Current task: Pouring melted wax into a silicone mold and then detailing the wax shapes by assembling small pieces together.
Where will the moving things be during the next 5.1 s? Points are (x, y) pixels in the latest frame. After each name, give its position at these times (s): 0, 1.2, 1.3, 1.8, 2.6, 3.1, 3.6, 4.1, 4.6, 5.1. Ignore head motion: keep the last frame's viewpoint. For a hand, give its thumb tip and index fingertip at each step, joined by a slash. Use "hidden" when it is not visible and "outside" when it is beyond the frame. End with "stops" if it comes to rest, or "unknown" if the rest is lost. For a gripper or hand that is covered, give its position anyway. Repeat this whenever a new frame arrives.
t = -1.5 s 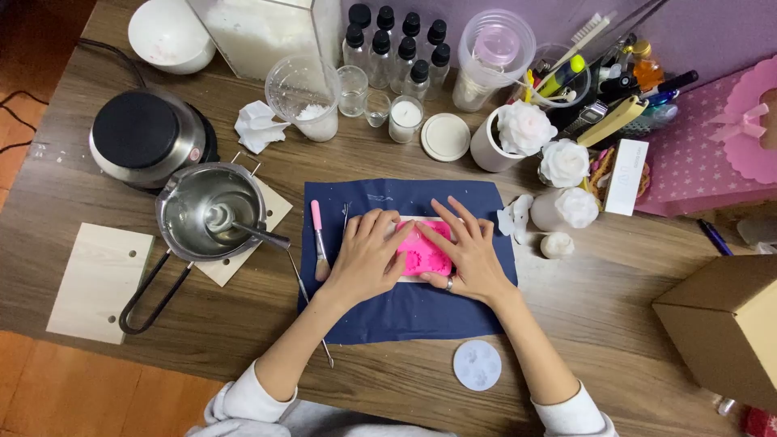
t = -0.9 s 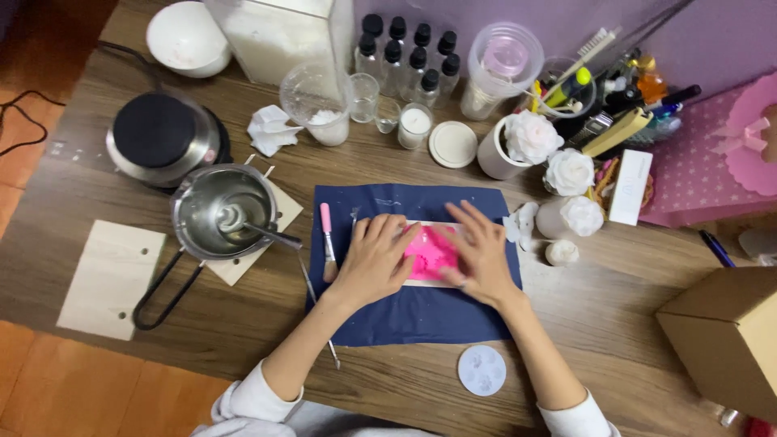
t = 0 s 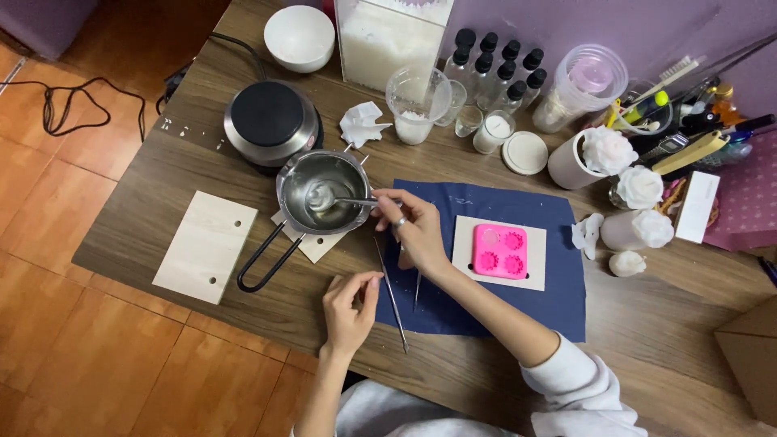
long metal spoon: (354, 202) (401, 188) (448, 188) (579, 251) (575, 253) (577, 252) (565, 259) (562, 267) (562, 269) (562, 277)
left hand: (372, 275)/(382, 275) (379, 281)/(387, 282) (378, 282)/(386, 283) (380, 283)/(387, 283) (382, 282)/(389, 280) stops
right hand: (381, 198)/(374, 193) (474, 177)/(450, 178) (521, 182)/(497, 179) (652, 258)/(629, 258) (638, 258)/(613, 261) (627, 254)/(599, 257) (593, 275)/(578, 269) (585, 285)/(572, 278) (583, 288)/(576, 282) (584, 298)/(575, 290)

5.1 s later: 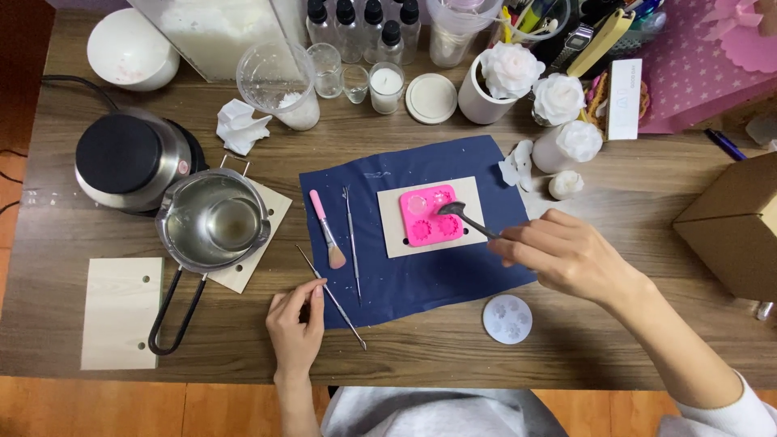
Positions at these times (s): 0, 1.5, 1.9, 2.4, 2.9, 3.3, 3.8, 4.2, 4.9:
long metal spoon: (483, 231) (494, 219) (486, 222) (468, 209) (466, 208) (467, 208) (459, 203) (465, 198) (472, 198)
right hand: (506, 248)/(494, 244) (542, 225)/(504, 234) (521, 224)/(495, 238) (466, 219)/(470, 216) (465, 219)/(469, 220) (468, 221)/(472, 220) (455, 214)/(461, 216) (463, 206)/(473, 206) (470, 201)/(475, 200)

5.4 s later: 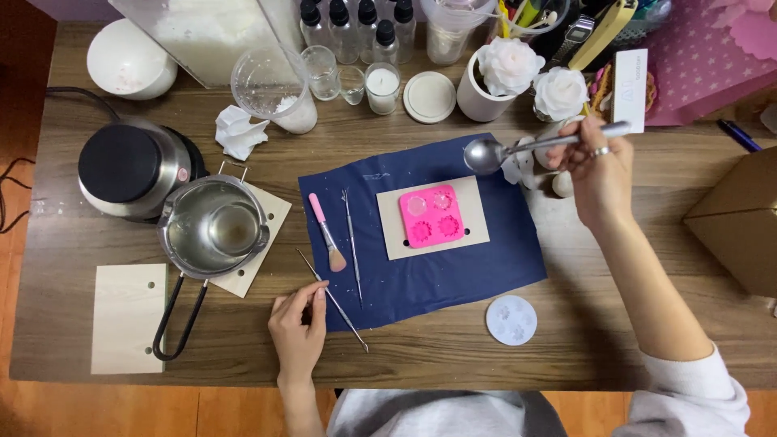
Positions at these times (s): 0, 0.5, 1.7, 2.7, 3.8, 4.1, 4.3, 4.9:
long metal spoon: (544, 143) (511, 174) (511, 166) (595, 153) (534, 178) (553, 154) (550, 151) (545, 152)
left hand: (320, 292)/(328, 286) (322, 291)/(329, 286) (322, 291)/(330, 286) (336, 288)/(347, 280) (364, 218)/(376, 214) (388, 232)/(389, 207) (428, 254)/(414, 203) (439, 259)/(415, 194)
right hand: (587, 118)/(563, 133) (532, 150)/(514, 171) (536, 147)/(518, 164) (657, 134)/(640, 144) (595, 131)/(562, 149) (615, 125)/(583, 138) (617, 125)/(585, 139) (607, 127)/(579, 141)

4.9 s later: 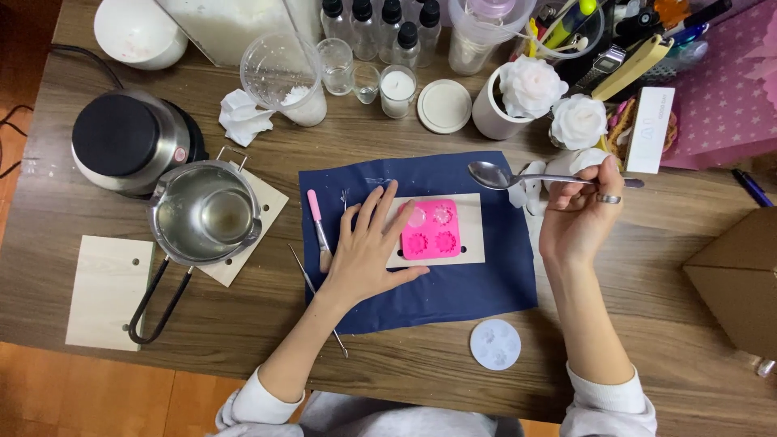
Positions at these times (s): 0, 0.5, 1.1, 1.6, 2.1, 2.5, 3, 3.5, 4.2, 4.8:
long metal spoon: (554, 178) (557, 178) (556, 177) (560, 177) (556, 176) (346, 203) (276, 208) (264, 221) (250, 232) (250, 232)
left hand: (430, 272)/(414, 202) (432, 270)/(417, 203) (435, 269)/(420, 204) (433, 264)/(418, 201) (431, 265)/(417, 201) (425, 262)/(402, 220) (399, 253)/(394, 215) (415, 263)/(416, 207) (410, 241)/(411, 208) (394, 231)/(419, 208)
right hand: (621, 163)/(590, 172) (623, 163)/(591, 172) (621, 162)/(590, 172) (629, 161)/(595, 171) (626, 163)/(591, 172) (375, 207)/(347, 207) (258, 216)/(253, 218) (295, 267)/(291, 210) (422, 270)/(426, 210) (427, 264)/(427, 211)

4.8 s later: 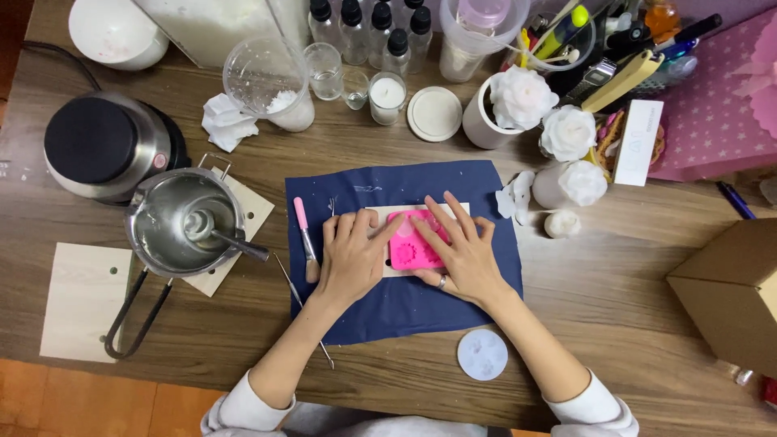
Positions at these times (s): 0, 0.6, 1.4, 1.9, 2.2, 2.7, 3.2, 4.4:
left hand: (378, 240)/(403, 217) (374, 235)/(404, 217) (374, 239)/(397, 219) (374, 241)/(398, 219) (377, 241)/(400, 220) (407, 254)/(404, 221) (400, 250)/(396, 226) (392, 243)/(398, 226)
right hand: (410, 274)/(411, 220) (411, 272)/(411, 222) (412, 269)/(414, 222) (411, 269)/(411, 221) (413, 268)/(413, 223) (410, 267)/(411, 220) (412, 267)/(414, 228) (419, 255)/(418, 221)

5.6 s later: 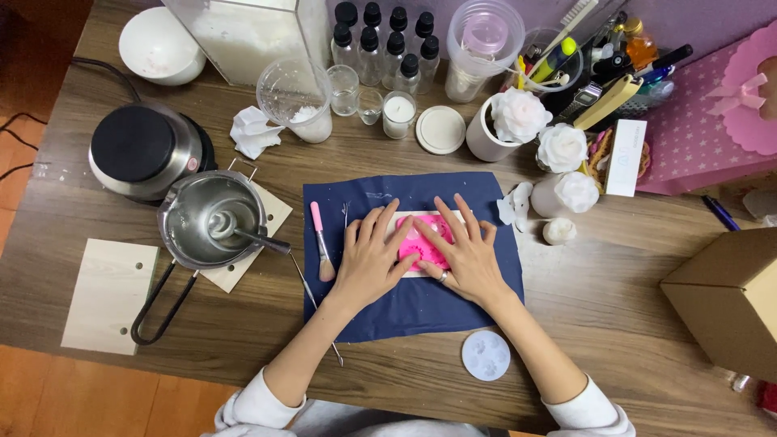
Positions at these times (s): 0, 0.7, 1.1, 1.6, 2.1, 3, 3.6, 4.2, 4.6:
round pale blue silicone mold: (486, 356) (486, 356) (486, 356) (486, 356) (486, 356) (484, 356) (399, 237) (410, 240) (411, 242)
left hand: (417, 254)/(412, 219) (417, 254)/(412, 219) (417, 257)/(412, 216) (419, 260)/(412, 216) (420, 261)/(415, 218) (421, 261)/(416, 219) (392, 247)/(390, 220) (396, 244)/(404, 234) (397, 247)/(402, 246)
right hand: (416, 263)/(413, 222) (417, 263)/(415, 223) (416, 263)/(420, 218) (412, 275)/(421, 216) (414, 277)/(423, 216) (479, 335)/(479, 339) (421, 227)/(419, 208) (424, 217)/(410, 216) (429, 215)/(411, 214)

